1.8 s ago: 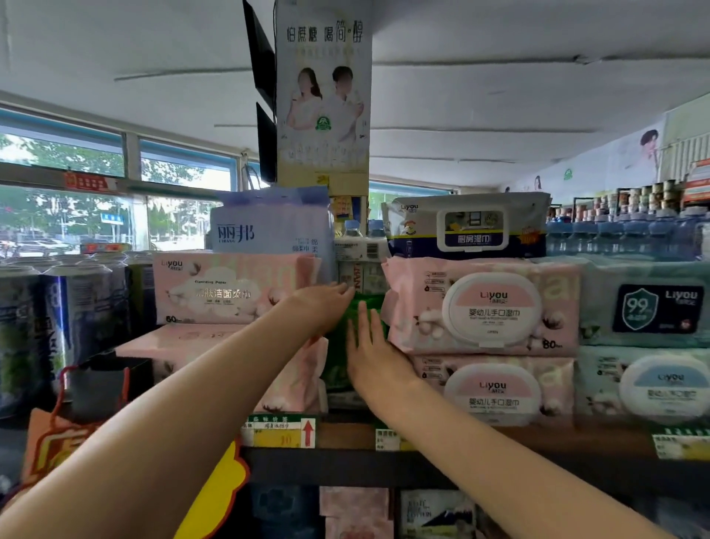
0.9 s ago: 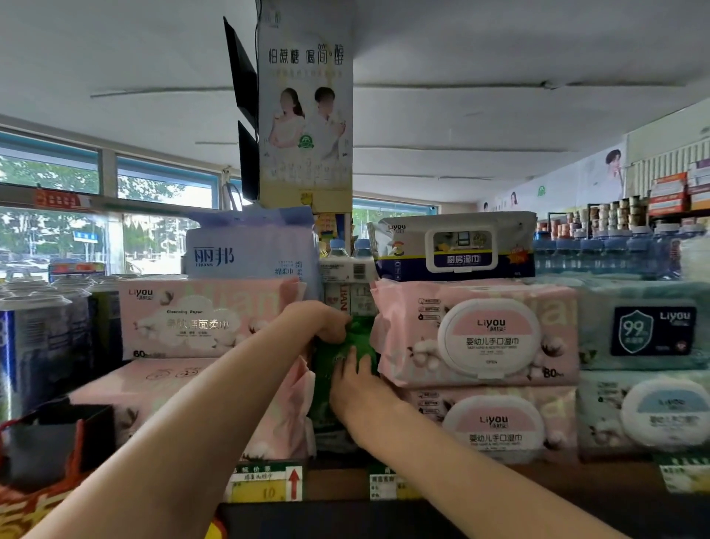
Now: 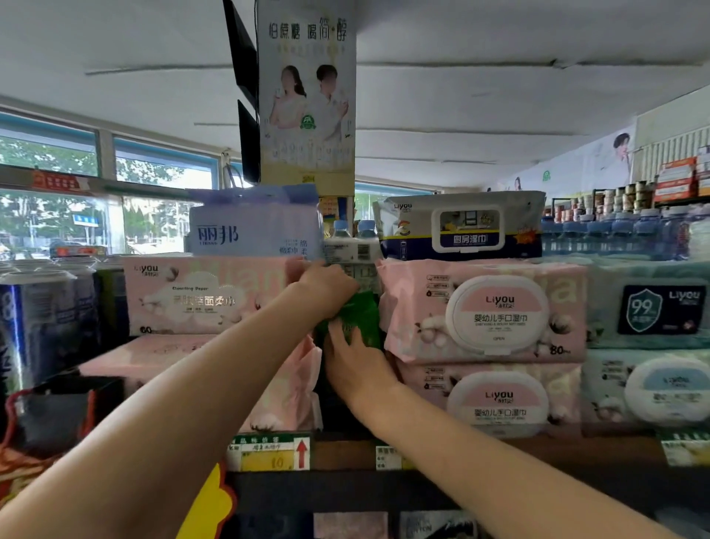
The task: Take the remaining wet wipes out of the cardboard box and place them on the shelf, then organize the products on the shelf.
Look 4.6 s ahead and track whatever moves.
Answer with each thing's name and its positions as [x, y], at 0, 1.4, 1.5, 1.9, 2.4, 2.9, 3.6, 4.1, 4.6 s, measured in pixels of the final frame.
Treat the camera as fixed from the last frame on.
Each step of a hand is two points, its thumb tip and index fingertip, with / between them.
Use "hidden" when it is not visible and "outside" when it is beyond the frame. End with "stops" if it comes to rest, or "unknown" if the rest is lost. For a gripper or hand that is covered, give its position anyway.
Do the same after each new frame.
small white baby wipes pack: hidden hidden hidden outside outside outside outside [704, 362] outside

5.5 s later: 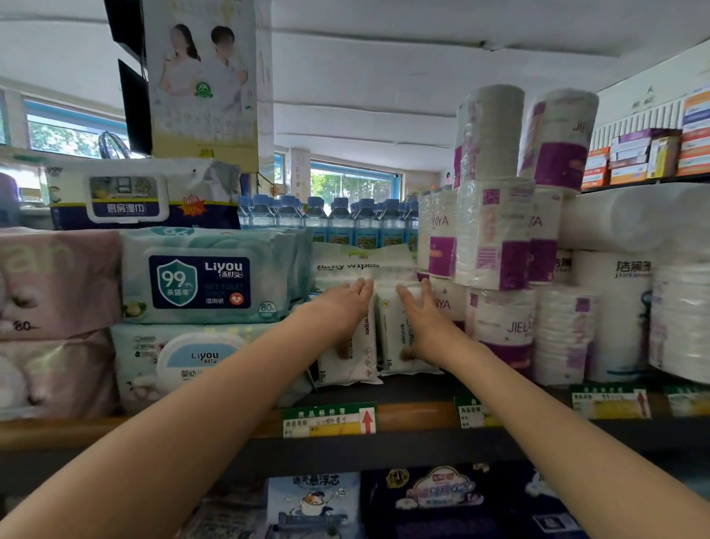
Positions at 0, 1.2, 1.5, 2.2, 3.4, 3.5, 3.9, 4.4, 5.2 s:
left hand: [344, 336]/[372, 271] [355, 332]/[369, 276] [344, 342]/[361, 277] [358, 340]/[372, 273] [363, 348]/[392, 318] [367, 332]/[398, 303] [339, 302]/[336, 285] [346, 304]/[336, 281] [341, 308]/[355, 278]
right hand: [405, 350]/[398, 278] [401, 347]/[386, 285] [399, 352]/[390, 280] [415, 348]/[382, 277] [434, 330]/[411, 297] [432, 338]/[409, 290] [378, 288]/[365, 280] [361, 279]/[354, 278] [355, 280]/[355, 278]

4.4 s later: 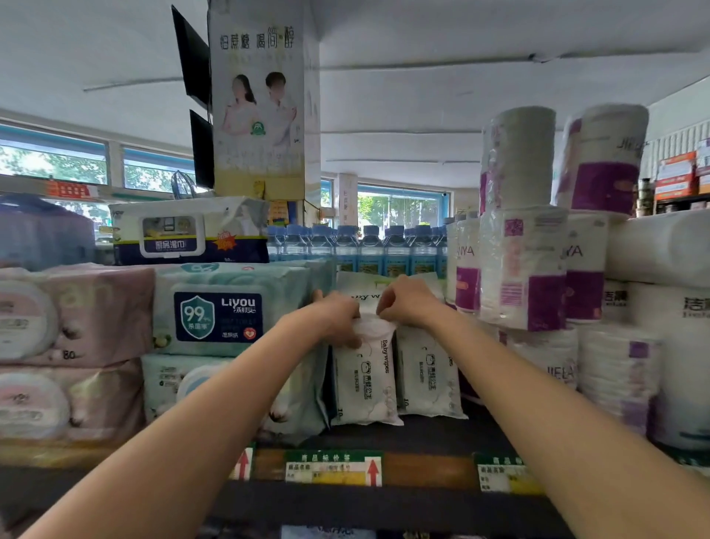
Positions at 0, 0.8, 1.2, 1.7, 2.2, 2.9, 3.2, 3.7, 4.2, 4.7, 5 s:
small white baby wipes pack: [365, 370] [365, 373] [364, 372] [364, 372] [368, 373] [368, 371] [367, 375] [352, 383] [352, 383] hidden hidden
left hand: [363, 339]/[356, 313] [359, 344]/[375, 311] [375, 370]/[403, 330] [374, 369]/[392, 304] [364, 373]/[394, 305] [368, 377]/[394, 303] [370, 366]/[406, 308] [421, 345]/[426, 302] outside unknown
right hand: [382, 312]/[375, 311] [376, 313]/[377, 310] [426, 340]/[418, 313] [419, 377]/[410, 311] [440, 367]/[425, 305] [458, 381]/[425, 311] [456, 376]/[426, 312] [435, 323]/[428, 305] outside unknown

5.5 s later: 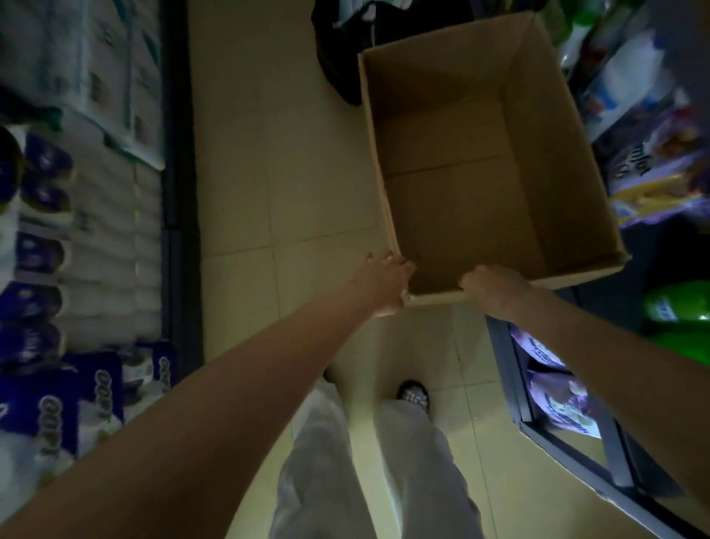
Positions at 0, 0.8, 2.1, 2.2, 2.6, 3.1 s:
open brown cardboard box: [483, 167] outside outside outside outside outside
left hand: [400, 295]/[413, 258] outside outside outside outside outside
right hand: [475, 284]/[467, 288] outside outside outside outside outside

